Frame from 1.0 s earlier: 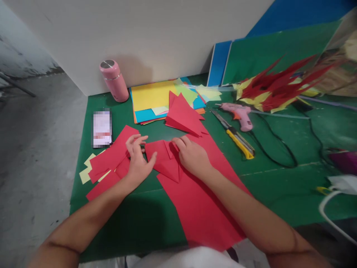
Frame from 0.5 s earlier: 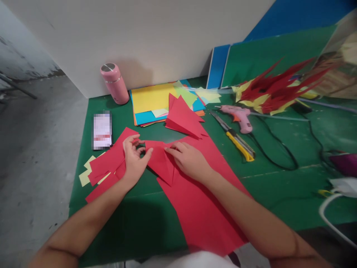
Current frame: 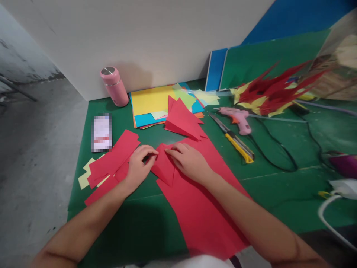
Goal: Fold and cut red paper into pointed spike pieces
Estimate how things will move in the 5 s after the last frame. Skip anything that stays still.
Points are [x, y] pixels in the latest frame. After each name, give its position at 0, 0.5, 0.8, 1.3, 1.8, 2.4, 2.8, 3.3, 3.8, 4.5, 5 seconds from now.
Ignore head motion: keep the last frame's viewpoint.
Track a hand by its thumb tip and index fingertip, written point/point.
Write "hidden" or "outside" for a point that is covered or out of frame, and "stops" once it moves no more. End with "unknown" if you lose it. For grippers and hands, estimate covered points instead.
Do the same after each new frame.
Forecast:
left hand: [154, 154]/[158, 155] [164, 164]/[169, 159] [164, 168]/[169, 159] [164, 169]/[170, 159] stops
right hand: [171, 155]/[166, 151] [172, 155]/[165, 151] [172, 155]/[165, 151] [171, 155]/[166, 151] [172, 155]/[164, 150] [170, 154]/[160, 145] [174, 151]/[163, 142] [173, 152]/[163, 145] [171, 152]/[164, 151] stops

